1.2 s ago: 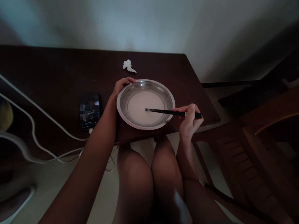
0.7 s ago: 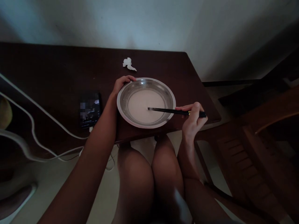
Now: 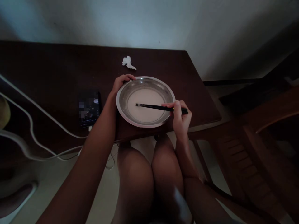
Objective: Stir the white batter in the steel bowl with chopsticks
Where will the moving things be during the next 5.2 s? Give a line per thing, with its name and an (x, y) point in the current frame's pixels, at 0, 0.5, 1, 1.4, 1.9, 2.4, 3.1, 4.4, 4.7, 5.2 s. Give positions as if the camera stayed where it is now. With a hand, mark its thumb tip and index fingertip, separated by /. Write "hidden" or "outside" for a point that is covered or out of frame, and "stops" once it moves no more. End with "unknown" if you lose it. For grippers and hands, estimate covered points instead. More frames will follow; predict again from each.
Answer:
pair of black chopsticks: (162, 108) (165, 110) (166, 112) (175, 107) (172, 106) (165, 104) (168, 105) (172, 112) (166, 104) (164, 110)
right hand: (178, 102)/(168, 108) (182, 102)/(170, 109) (185, 102)/(173, 110) (193, 102)/(180, 108) (186, 102)/(175, 106) (176, 102)/(168, 105) (180, 102)/(172, 106) (190, 102)/(183, 111) (175, 102)/(171, 107) (177, 102)/(172, 111)

